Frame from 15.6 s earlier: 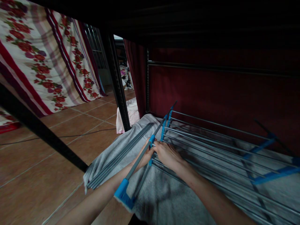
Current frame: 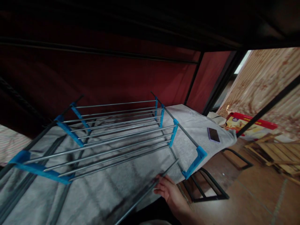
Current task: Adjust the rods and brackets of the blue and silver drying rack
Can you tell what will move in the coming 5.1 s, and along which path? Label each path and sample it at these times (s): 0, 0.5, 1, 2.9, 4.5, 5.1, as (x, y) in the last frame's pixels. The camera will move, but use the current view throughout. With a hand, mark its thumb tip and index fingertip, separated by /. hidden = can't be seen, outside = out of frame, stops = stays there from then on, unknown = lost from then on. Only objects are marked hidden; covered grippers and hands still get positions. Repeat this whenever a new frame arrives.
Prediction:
blue and silver drying rack: (124, 137) (124, 137) (124, 137) hidden (129, 142) (128, 143)
silver metal rod: (136, 203) (131, 205) (130, 210) (131, 211) (131, 212) (130, 214)
right hand: (161, 179)/(158, 179) (161, 174)/(160, 177) (166, 185)/(164, 186) unknown

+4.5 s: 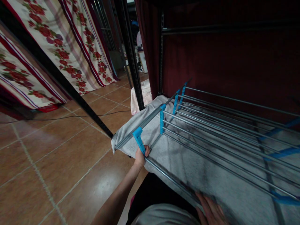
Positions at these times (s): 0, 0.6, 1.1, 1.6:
right hand: (198, 210)/(195, 194) (149, 163)/(144, 157) stops

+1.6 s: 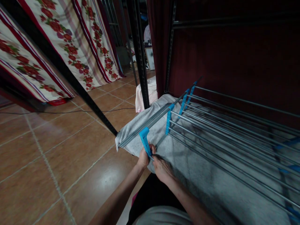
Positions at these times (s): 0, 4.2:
blue and silver drying rack: (219, 144) (230, 145)
silver metal rod: (193, 201) (215, 200)
left hand: (149, 142)/(154, 154) (152, 140)/(153, 141)

